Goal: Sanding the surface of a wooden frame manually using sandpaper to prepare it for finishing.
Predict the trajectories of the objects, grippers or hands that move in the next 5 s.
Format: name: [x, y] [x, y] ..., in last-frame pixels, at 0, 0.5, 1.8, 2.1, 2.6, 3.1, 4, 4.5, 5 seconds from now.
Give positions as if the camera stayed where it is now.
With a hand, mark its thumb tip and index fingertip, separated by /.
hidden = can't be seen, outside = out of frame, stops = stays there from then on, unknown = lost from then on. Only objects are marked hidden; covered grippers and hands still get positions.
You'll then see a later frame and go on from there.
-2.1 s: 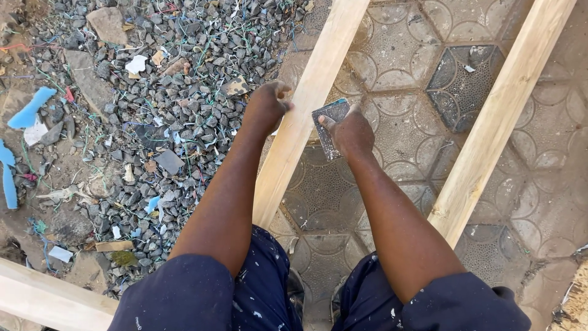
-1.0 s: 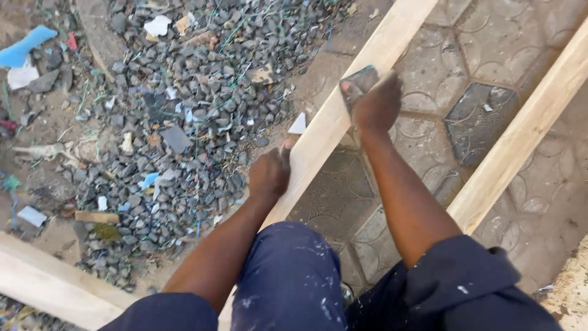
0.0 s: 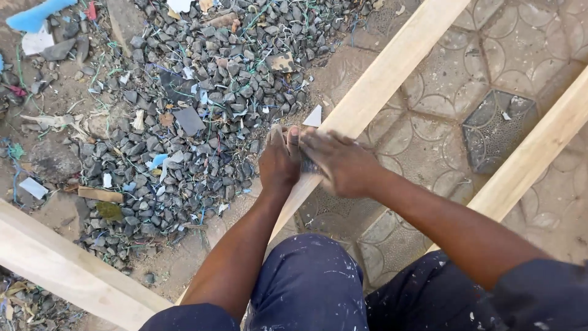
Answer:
dark sandpaper block: [311, 156] [373, 74] [396, 89] [393, 87] [358, 131] [395, 81] [338, 150] [383, 97] [389, 76]
left hand: [295, 130]/[290, 135] [291, 130]/[283, 129] [299, 126]/[289, 128] [300, 126]/[290, 128] [300, 127]/[290, 128] [301, 129]/[291, 129] [295, 126]/[290, 129] [304, 132]/[298, 134] [319, 133]/[310, 146]
right hand: [317, 181]/[299, 145] [386, 82]/[365, 68] [390, 111]/[386, 76] [396, 105]/[386, 75] [349, 148]/[335, 127] [405, 106]/[392, 64] [344, 173]/[316, 147] [395, 118]/[367, 88] [394, 108]/[380, 64]

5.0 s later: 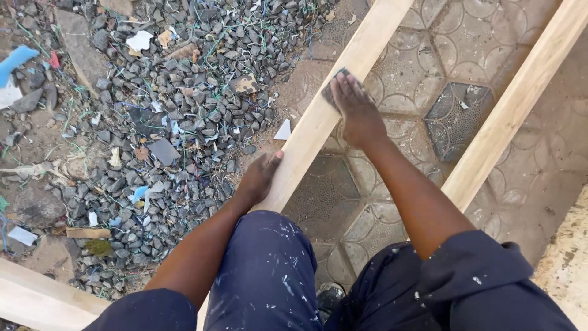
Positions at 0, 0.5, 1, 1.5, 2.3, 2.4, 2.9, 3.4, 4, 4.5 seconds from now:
dark sandpaper block: [343, 92] [338, 89] [329, 124] [336, 123] [326, 147] [341, 132] [349, 94] [321, 135] [361, 106] [365, 110]
left hand: [286, 152]/[282, 163] [311, 121]/[302, 132] [286, 89]/[290, 107] [312, 87]/[307, 114] [288, 65]/[293, 88] [289, 65]/[293, 80] [285, 68]/[290, 82] [294, 87]/[299, 88] [310, 116]/[315, 107] [310, 110]/[317, 106]
right hand: [352, 120]/[333, 82] [326, 100]/[333, 80] [327, 113]/[356, 118] [347, 89]/[337, 104] [335, 118]/[329, 119] [349, 105]/[364, 111] [333, 83]/[355, 79] [306, 134]/[320, 127] [365, 99]/[372, 87] [369, 102]/[373, 92]

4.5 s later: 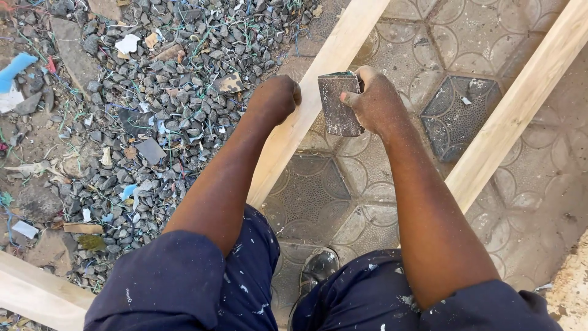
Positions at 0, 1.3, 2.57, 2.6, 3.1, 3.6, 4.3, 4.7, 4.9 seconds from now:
left hand: [288, 105]/[297, 101] [298, 106]/[298, 107] [294, 109]/[297, 107] [295, 109]/[297, 107] [282, 112]/[282, 117] [280, 112]/[283, 117] [301, 116]/[294, 104] [292, 111]/[296, 114] [296, 118]/[294, 113]
right hand: [342, 96]/[349, 85] [340, 90]/[344, 82] [333, 90]/[338, 81] [332, 91]/[337, 82] [343, 96]/[352, 90] [351, 94]/[358, 84] [347, 88]/[352, 82] [342, 87]/[347, 79] [334, 87]/[342, 76]

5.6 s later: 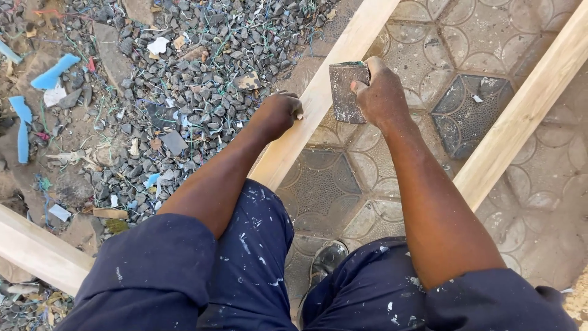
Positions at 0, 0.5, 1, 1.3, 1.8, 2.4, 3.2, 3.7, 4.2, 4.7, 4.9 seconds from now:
dark sandpaper block: [349, 92] [346, 86] [345, 84] [341, 84] [340, 84] [330, 105] [302, 128] [305, 129] [298, 134] [321, 101] [301, 121]
left hand: [286, 117]/[299, 118] [299, 116]/[300, 110] [304, 112]/[293, 117] [302, 117]/[301, 130] [291, 116]/[285, 136] [277, 85]/[283, 87] [279, 84]/[286, 98] [270, 71]/[280, 84] [270, 69]/[277, 79] [279, 62]/[287, 75] [271, 65]/[278, 75]
right hand: [354, 83]/[360, 78] [351, 76]/[357, 72] [349, 73]/[353, 69] [345, 73]/[351, 71] [344, 71]/[349, 70] [322, 94]/[336, 80] [302, 111]/[321, 110] [296, 114]/[316, 112] [291, 117]/[310, 116] [308, 97]/[321, 88] [287, 121]/[303, 106]

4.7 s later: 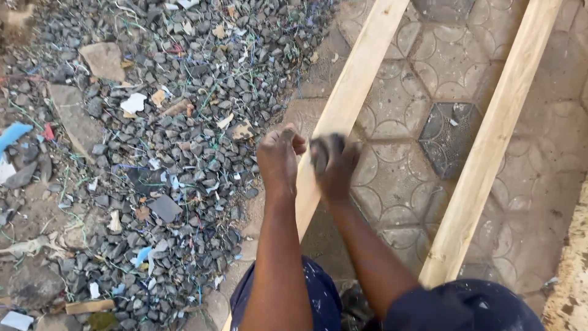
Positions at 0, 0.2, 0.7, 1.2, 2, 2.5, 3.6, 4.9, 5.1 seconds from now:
dark sandpaper block: [326, 152] [308, 174] [300, 190] [291, 165] [336, 124] [320, 180] [327, 155] [333, 161] [318, 205]
left hand: [293, 128]/[303, 140] [285, 132]/[294, 140] [261, 126]/[272, 132] [258, 133]/[270, 140] [257, 137]/[270, 140] [267, 135]/[277, 141] [276, 142]/[284, 145] [259, 141]/[271, 144] [274, 143]/[280, 144]
right hand: [312, 149]/[324, 138] [295, 176]/[308, 159] [274, 215]/[262, 192] [290, 172]/[287, 156] [327, 133]/[327, 110] [308, 165]/[344, 160] [324, 137]/[358, 125] [343, 133]/[351, 141] [335, 176]/[319, 174]

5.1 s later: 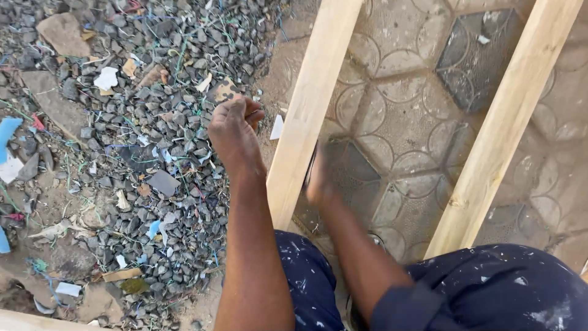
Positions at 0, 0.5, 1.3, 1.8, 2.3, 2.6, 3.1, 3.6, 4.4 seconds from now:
dark sandpaper block: [311, 165] [324, 143] [326, 115] [319, 94] [346, 18] [328, 55] [316, 39] [304, 82] [322, 72]
left hand: [242, 102]/[250, 102] [319, 96]/[275, 104] [286, 100]/[296, 125] [281, 98]/[292, 112] [275, 98]/[290, 114] [272, 96]/[281, 105] [283, 89]/[258, 91] [294, 101]/[266, 91] [277, 94]/[258, 85]
right hand: [325, 131]/[313, 131] [341, 112]/[303, 108] [339, 70]/[335, 77] [311, 85]/[349, 59] [335, 17]/[351, 12] [318, 53]/[332, 38] [340, 63]/[325, 51] [323, 69]/[311, 75] [352, 83]/[329, 66]

